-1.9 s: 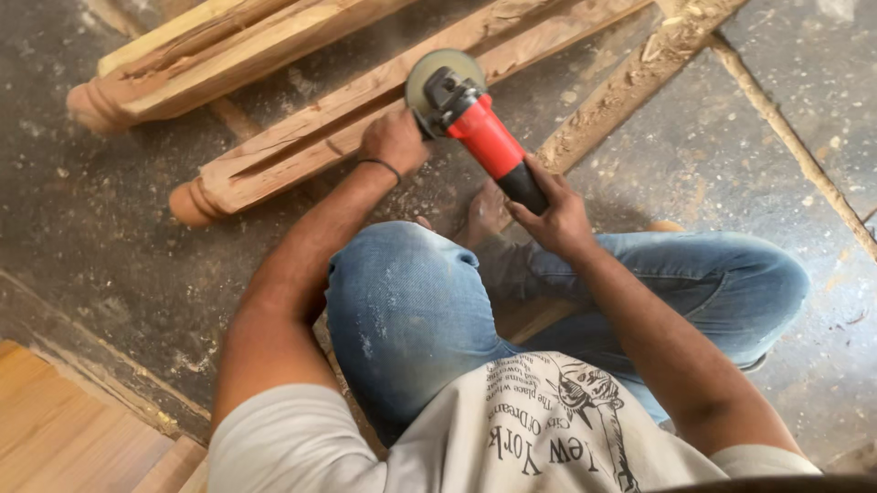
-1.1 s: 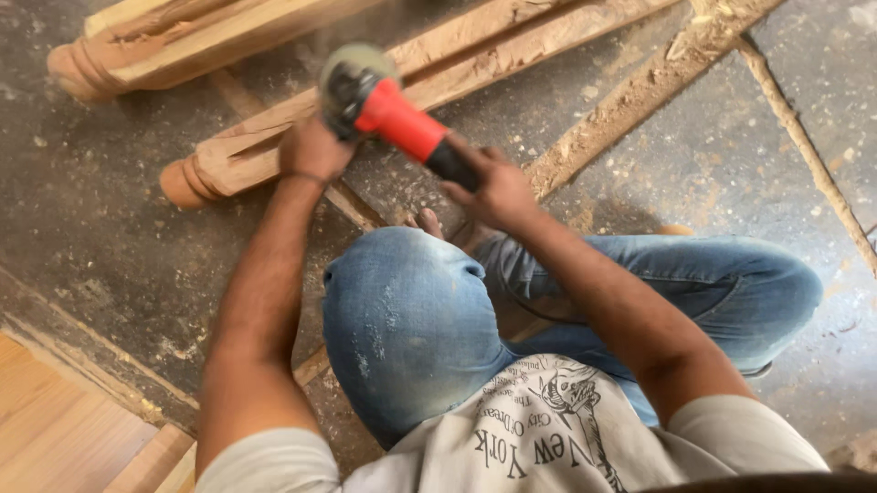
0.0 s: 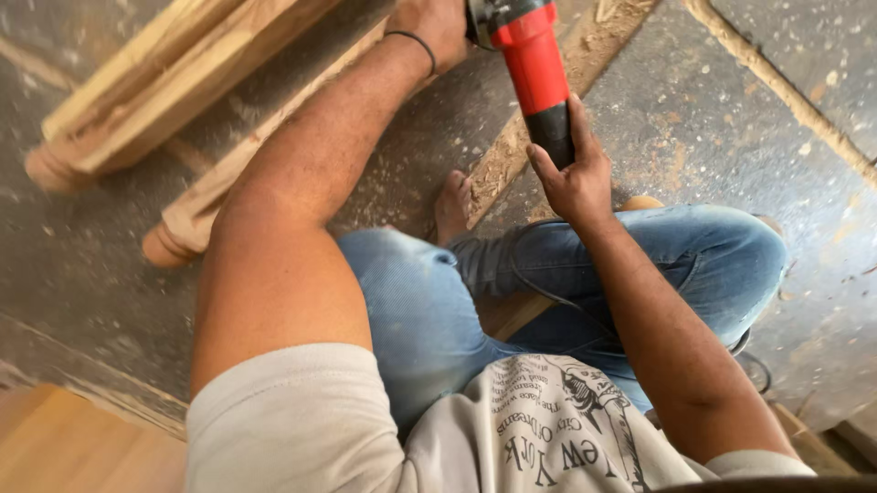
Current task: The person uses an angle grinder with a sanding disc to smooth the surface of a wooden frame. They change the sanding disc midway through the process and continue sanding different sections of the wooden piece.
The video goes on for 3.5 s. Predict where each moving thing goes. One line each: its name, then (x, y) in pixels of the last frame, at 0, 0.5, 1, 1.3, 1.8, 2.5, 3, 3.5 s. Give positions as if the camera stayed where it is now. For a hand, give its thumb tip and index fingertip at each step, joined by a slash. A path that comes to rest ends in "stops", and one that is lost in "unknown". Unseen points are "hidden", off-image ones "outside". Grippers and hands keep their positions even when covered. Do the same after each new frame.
red and black angle grinder: (533, 62) (354, 158) (216, 227) (330, 114) (514, 1) (480, 45) (368, 113) (232, 184)
left hand: (470, 36)/(458, 21) (301, 165)/(293, 156) (209, 255)/(207, 257) (294, 139)/(282, 135) (449, 5)/outside (417, 21)/(410, 13) (306, 113)/(298, 101) (209, 207)/(202, 201)
right hand: (526, 146)/(572, 87) (390, 228)/(391, 167) (270, 261)/(232, 213) (381, 177)/(368, 110) (529, 84)/(566, 12) (489, 125)/(522, 61) (383, 190)/(396, 131) (275, 234)/(250, 177)

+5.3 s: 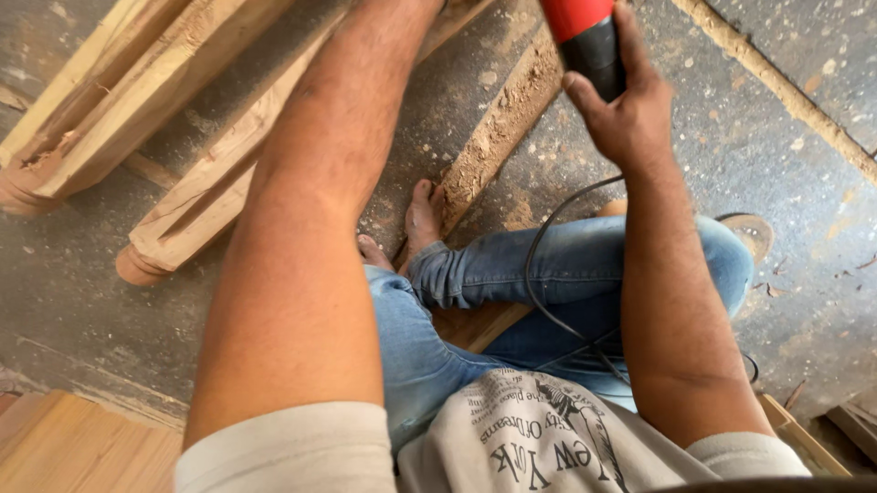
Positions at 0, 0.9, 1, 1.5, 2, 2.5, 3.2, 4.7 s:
red and black angle grinder: (575, 11) (456, 70) (422, 98) (252, 179) (258, 180) (539, 50) (529, 38) (199, 293)
left hand: (455, 4)/outside (376, 78)/(365, 66) (362, 90)/(351, 77) (224, 199)/(205, 198) (236, 207)/(229, 204) (455, 51)/(436, 33) (465, 30)/(416, 11) (198, 318)/(195, 313)
right hand: (567, 80)/(623, 4) (471, 157)/(500, 90) (446, 177)/(469, 111) (308, 234)/(277, 176) (322, 238)/(288, 176) (573, 148)/(610, 64) (572, 161)/(618, 78) (249, 321)/(208, 274)

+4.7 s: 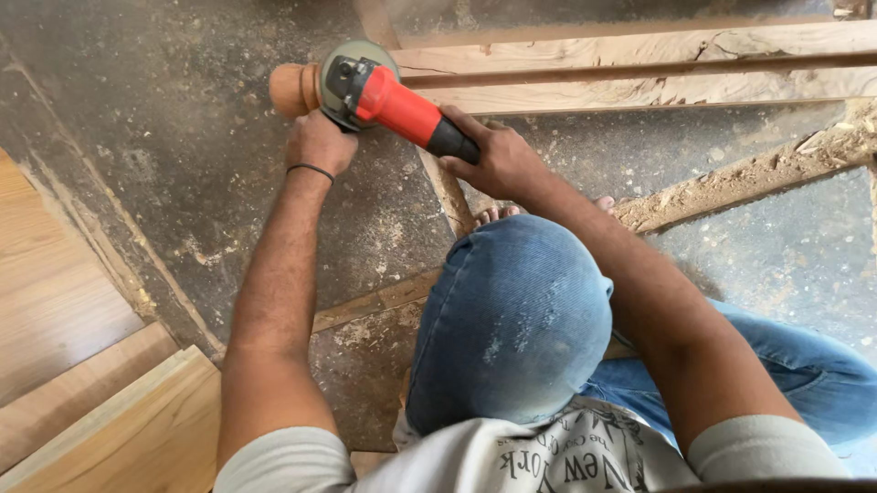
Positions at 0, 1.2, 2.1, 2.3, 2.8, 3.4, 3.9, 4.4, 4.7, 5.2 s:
red and black angle grinder: (399, 108) (874, 189) (646, 132) (556, 104) (428, 85) (782, 140) (863, 164) (782, 146) (629, 119) (387, 98)
left hand: (351, 127)/(342, 121) (794, 115)/(785, 104) (599, 93)/(590, 67) (507, 89)/(492, 73) (386, 94)/(374, 82) (732, 98)/(721, 77) (835, 91)/(806, 89) (743, 106)/(740, 76) (565, 88)/(556, 74) (340, 111)/(327, 110)
right hand: (445, 164)/(449, 99) (826, 222)/outside (627, 201)/(688, 163) (557, 188)/(599, 132) (473, 168)/(479, 110) (749, 215)/(811, 182) (808, 217)/outside (739, 217)/(804, 185) (623, 200)/(666, 147) (432, 169)/(431, 107)

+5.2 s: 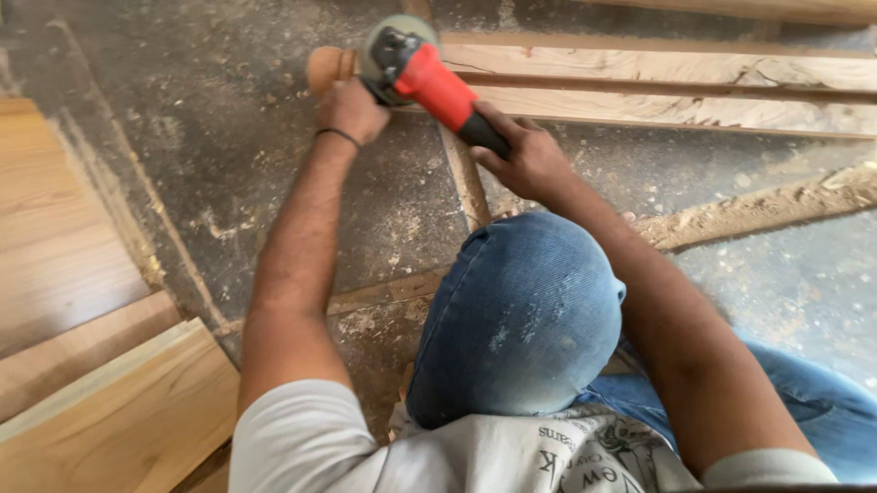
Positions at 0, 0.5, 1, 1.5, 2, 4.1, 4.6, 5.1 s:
red and black angle grinder: (437, 89) (516, 95) (725, 140) outside (805, 148) outside outside outside
left hand: (389, 99)/(375, 98) (446, 99)/(439, 92) (660, 116)/(649, 99) (836, 139)/(829, 123) (758, 125)/(746, 90) unknown
right hand: (476, 157)/(481, 99) (537, 162)/(556, 109) (726, 213)/(768, 172) outside (787, 220)/(844, 188) (872, 241)/outside (847, 246)/outside (865, 263)/outside

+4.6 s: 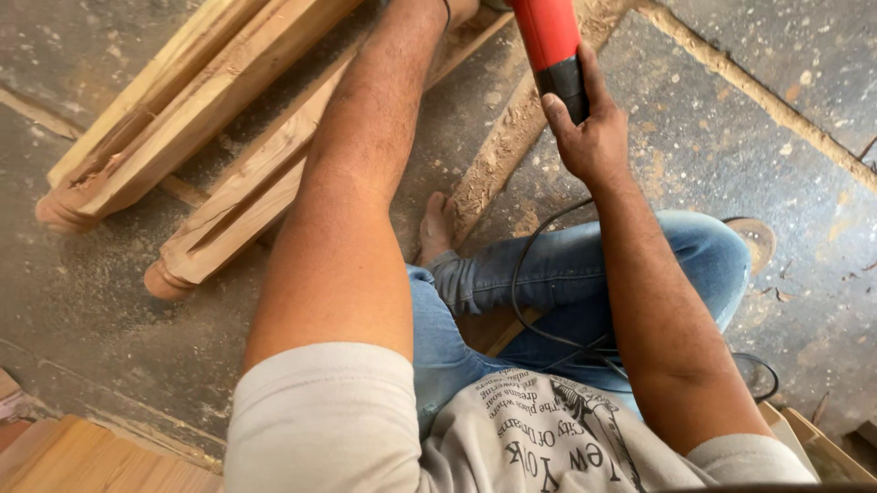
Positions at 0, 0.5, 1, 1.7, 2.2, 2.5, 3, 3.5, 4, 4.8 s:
red and black angle grinder: (545, 26) (572, 40) (377, 159) (297, 203) (393, 149) (467, 90) (539, 17) (489, 44) (383, 117) (708, 214)
slotted wooden leg with dark-marked end: (304, 137) (304, 137) (304, 137) (304, 137) (304, 137) (304, 137) (304, 137) (304, 137) (304, 137) (371, 165)
right hand: (549, 105)/(590, 47) (565, 115)/(612, 59) (415, 232)/(423, 166) (311, 251)/(327, 205) (373, 174)/(390, 147) (440, 81)/(459, 73) outside (467, 27)/(488, 25) (357, 114)/(379, 107) (737, 201)/(721, 169)

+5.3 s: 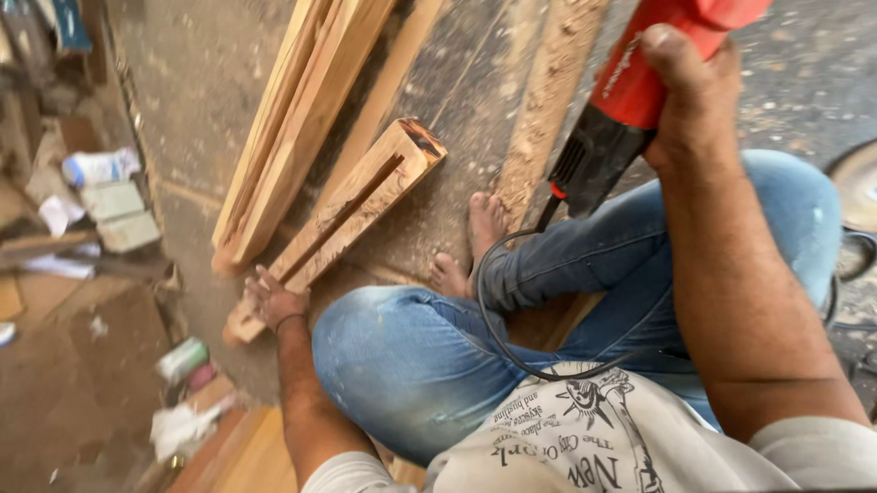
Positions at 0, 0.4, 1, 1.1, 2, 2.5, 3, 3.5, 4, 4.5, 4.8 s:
red and black angle grinder: (655, 62) (598, 85) (583, 79) (580, 72) (577, 44) (576, 48) (586, 74) (581, 61) (562, 95) (557, 82) (562, 58)
slotted wooden leg with dark-marked end: (340, 226) (326, 236) (316, 243) (308, 245) (248, 280) (248, 280) (248, 280) (241, 295) (217, 257) (225, 241) (163, 205)
slotted yellowish wooden leg: (302, 96) (302, 96) (302, 96) (302, 96) (241, 136) (284, 147) (292, 173) stops
left hand: (312, 283)/(260, 259) (365, 243)/(320, 194) (372, 231)/(327, 180) (369, 231)/(325, 181) outside (389, 60)/(340, 43) (319, 228)/(299, 176) (323, 275)/(283, 228) (272, 251)/(209, 191) (273, 250)/(206, 195) (223, 206)/(134, 172)
right hand: (659, 46)/(654, 12) (615, 52)/(626, 30) (601, 34)/(606, 23) (596, 31)/(596, 21) (583, 21)/(585, 0) (581, 31)/outside (600, 61)/(603, 16) (595, 64)/(588, 27) (571, 80)/(584, 19) (555, 71)/(561, 29) (563, 58)/(567, 8)

